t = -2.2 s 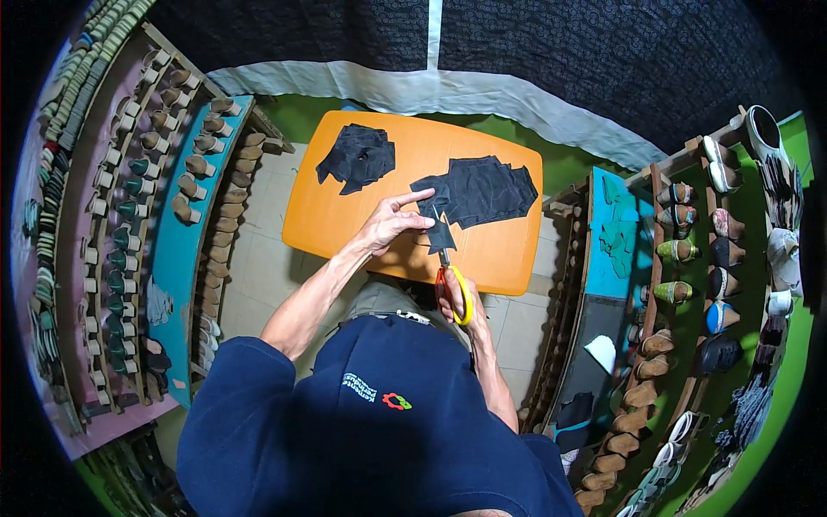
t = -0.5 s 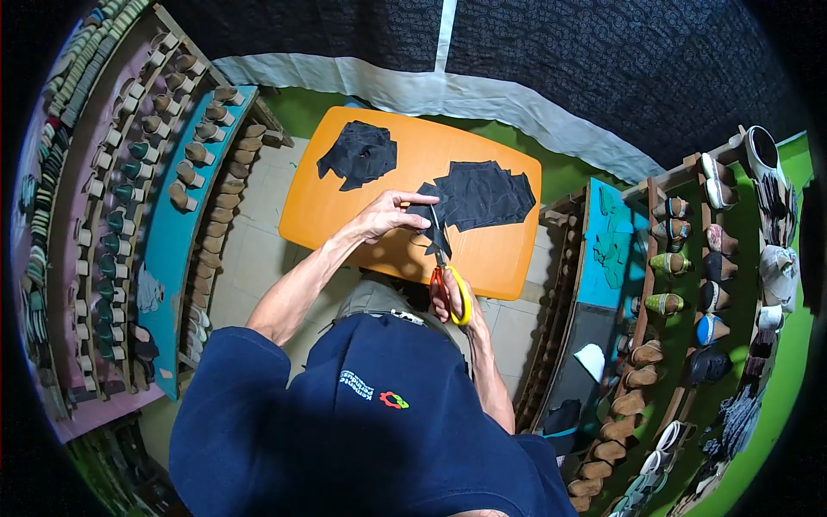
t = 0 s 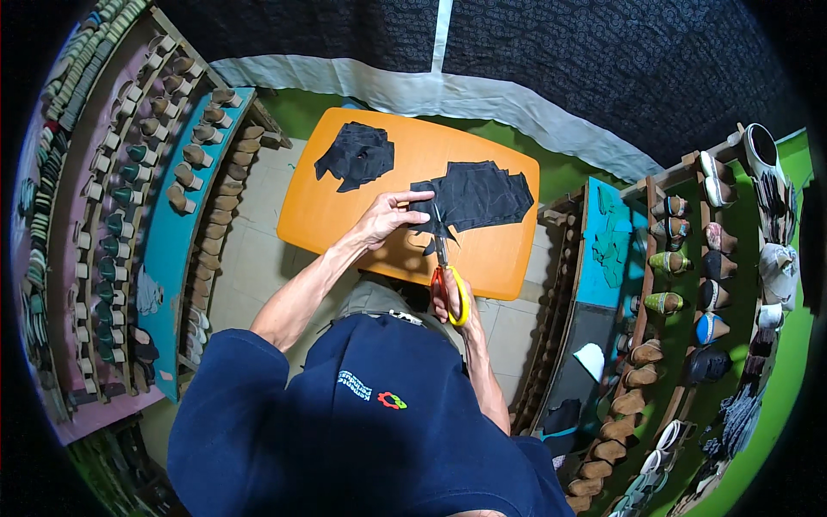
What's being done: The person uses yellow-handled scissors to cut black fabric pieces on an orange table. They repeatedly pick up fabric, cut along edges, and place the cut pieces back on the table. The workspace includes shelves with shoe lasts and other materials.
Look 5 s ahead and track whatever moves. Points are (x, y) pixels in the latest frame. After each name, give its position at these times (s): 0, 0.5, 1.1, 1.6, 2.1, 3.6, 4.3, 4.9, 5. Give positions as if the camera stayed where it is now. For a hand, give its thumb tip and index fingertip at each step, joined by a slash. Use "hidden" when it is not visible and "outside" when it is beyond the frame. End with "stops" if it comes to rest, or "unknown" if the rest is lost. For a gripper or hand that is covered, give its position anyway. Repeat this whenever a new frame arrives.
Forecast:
yellow-handled scissors: (445, 268) (441, 269) (444, 268) (440, 266) (438, 266) (440, 271) (438, 271) (422, 293) (421, 294)
small black fabric piece: (424, 216) (422, 214) (426, 220) (423, 221) (420, 224) (423, 227) (425, 235) (391, 221) (385, 217)
left hand: (425, 219)/(432, 196) (423, 220)/(430, 197) (428, 226)/(435, 200) (427, 223)/(430, 196) (423, 225)/(426, 197) (425, 229)/(426, 199) (432, 242)/(432, 207) (398, 219)/(388, 183) (391, 209)/(379, 173)
right hand: (446, 267)/(438, 291) (439, 271)/(436, 294) (441, 269)/(439, 294) (433, 270)/(434, 291) (432, 268)/(429, 290) (427, 268)/(431, 290) (426, 269)/(427, 288) (415, 304)/(433, 322) (415, 307)/(434, 326)

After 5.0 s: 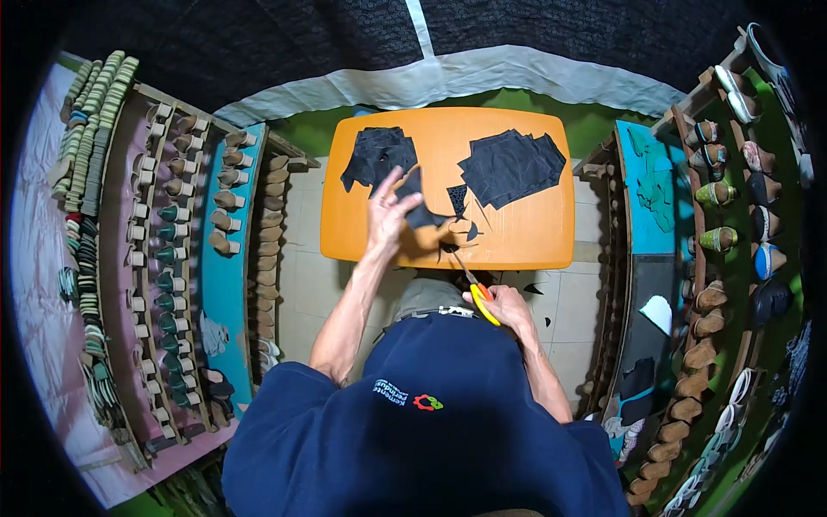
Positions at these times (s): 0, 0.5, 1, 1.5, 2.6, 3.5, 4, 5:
yellow-handled scissors: (472, 279) (493, 282) (503, 285) (486, 278) (476, 297) (510, 316) (560, 286) (539, 271)
small black fabric piece: (419, 211) (400, 205) (407, 206) (408, 217) (375, 155) (378, 163) stops
black fabric panel with traced lines: (510, 169) (510, 169) (510, 169) (510, 169) (510, 169) (510, 169) (510, 169) (483, 183)
left hand: (420, 202)/(400, 170) (444, 221)/(435, 200) (429, 238)/(415, 212) (420, 240)/(417, 223) (374, 147)/(375, 136) (494, 253)/(504, 231) (506, 251)/(501, 241) (449, 201)/(442, 201)
right hand: (467, 294)/(491, 308) (487, 296)/(509, 302) (497, 295)/(517, 303) (480, 289)/(496, 296) (467, 302)/(480, 316) (496, 317)/(500, 341) (552, 290)/(561, 307) (532, 278)/(546, 291)

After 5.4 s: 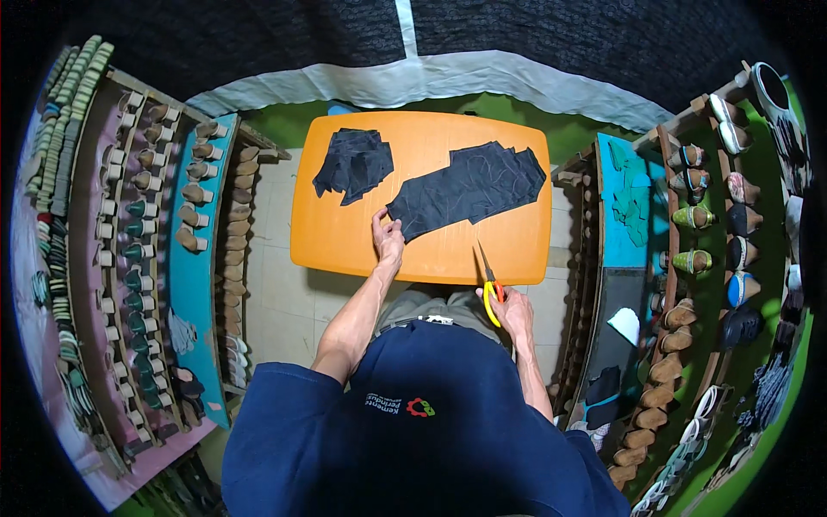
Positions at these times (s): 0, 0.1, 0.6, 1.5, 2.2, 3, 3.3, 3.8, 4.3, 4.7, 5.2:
yellow-handled scissors: (490, 282) (486, 281) (469, 264) (457, 275) (453, 263) (453, 251) (448, 249) (448, 249) (448, 254) (451, 249) (452, 243)
black fabric panel with traced lines: (432, 203) (429, 204) (421, 211) (409, 212) (421, 216) (423, 207) (422, 208) (422, 209) (423, 213) (428, 217) (428, 221)
left hand: (399, 221)/(386, 209) (397, 224)/(385, 213) (405, 239)/(395, 228) (400, 238)/(388, 228) (423, 247)/(416, 237) (438, 228)/(429, 219) (441, 229)/(429, 219) (442, 232)/(428, 222) (438, 232)/(427, 223) (444, 239)/(433, 228) (442, 244)/(434, 233)
right hand: (481, 291)/(501, 303) (478, 292)/(498, 302) (465, 276)/(486, 278) (454, 278)/(462, 303) (453, 259)/(451, 289) (450, 248)/(444, 277) (442, 248)/(442, 276) (442, 249)/(443, 278) (442, 254)/(450, 281) (444, 248)/(448, 276) (445, 243)/(449, 271)

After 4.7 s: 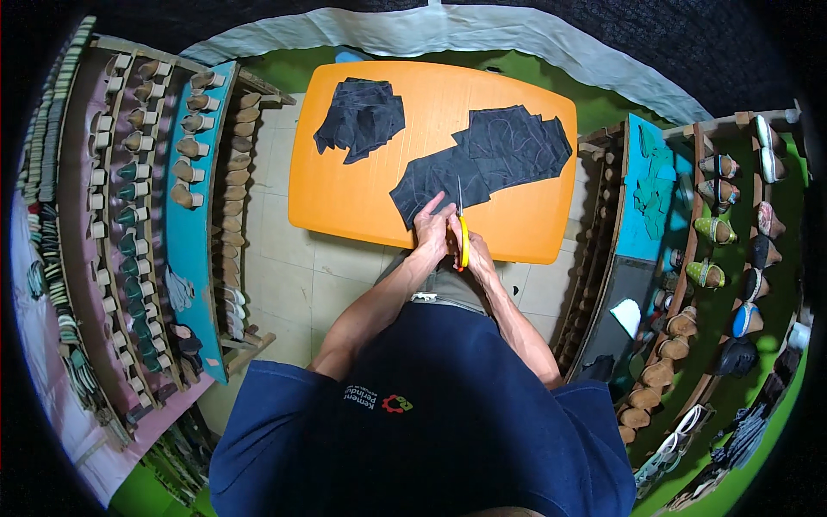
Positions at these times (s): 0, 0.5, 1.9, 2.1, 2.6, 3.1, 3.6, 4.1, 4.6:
yellow-handled scissors: (461, 220) (463, 214) (466, 194) (463, 197) (458, 228) (460, 219) (466, 198) (469, 192) (474, 193)
black fabric panel with traced lines: (439, 182) (440, 186) (417, 133) (419, 137) (428, 196) (430, 191) (431, 150) (426, 134) (430, 138)
left hand: (455, 206)/(443, 192) (452, 211)/(444, 197) (418, 162)/(410, 122) (415, 164)/(409, 127) (430, 210)/(422, 186) (434, 203)/(422, 179) (426, 171)/(416, 139) (420, 166)/(415, 123) (422, 166)/(418, 124)
right hand: (455, 219)/(456, 248) (456, 214)/(458, 243) (465, 201)/(459, 228) (460, 204)/(459, 231) (458, 222)/(448, 252) (461, 213)/(450, 244) (463, 200)/(458, 231) (462, 203)/(453, 220) (467, 202)/(466, 227)

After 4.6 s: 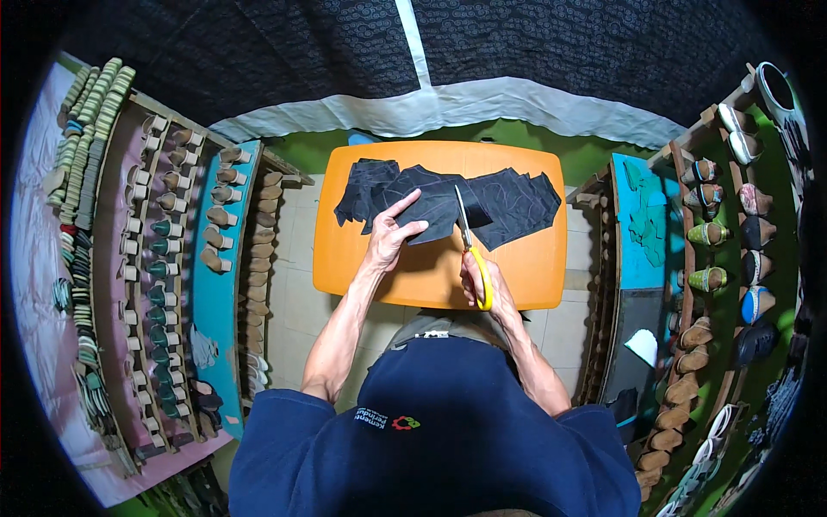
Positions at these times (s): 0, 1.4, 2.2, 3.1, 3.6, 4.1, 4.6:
yellow-handled scissors: (470, 246) (458, 254) (460, 259) (453, 261) (456, 263) (456, 271) (459, 269)
black fabric panel with traced lines: (430, 204) (421, 208) (428, 208) (426, 213) (430, 219) (434, 233) (433, 232)
left hand: (425, 228)/(420, 193) (429, 223)/(430, 195) (422, 221)/(426, 193) (420, 236)/(428, 206) (422, 234)/(428, 207) (421, 248)/(433, 218) (420, 240)/(428, 215)
right hand: (464, 253)/(467, 276) (451, 267)/(467, 286) (453, 276)/(472, 290) (448, 279)/(467, 293) (451, 278)/(467, 292) stops

